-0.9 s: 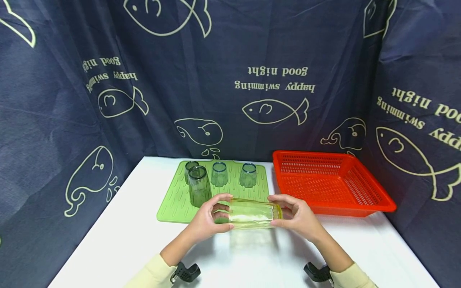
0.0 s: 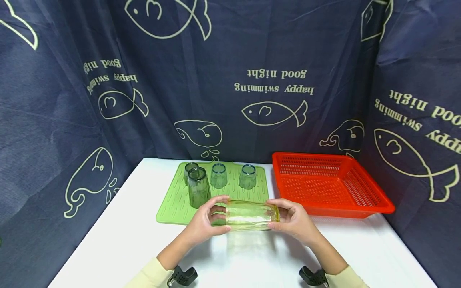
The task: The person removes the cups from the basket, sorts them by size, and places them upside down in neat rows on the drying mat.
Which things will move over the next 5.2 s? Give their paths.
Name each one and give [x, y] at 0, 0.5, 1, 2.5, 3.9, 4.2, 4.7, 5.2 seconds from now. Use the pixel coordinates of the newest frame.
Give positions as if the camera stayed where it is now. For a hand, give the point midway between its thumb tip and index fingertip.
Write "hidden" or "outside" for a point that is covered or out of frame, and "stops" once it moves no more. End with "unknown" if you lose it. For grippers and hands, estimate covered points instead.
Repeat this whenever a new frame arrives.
tall yellow glass: [252, 215] [251, 203] [256, 190] [253, 184] [244, 187] stops
left hand: [231, 214] [224, 209] [202, 205] [170, 209] stops
right hand: [268, 216] [270, 204] [273, 191] [261, 181] [246, 177] [242, 177] stops

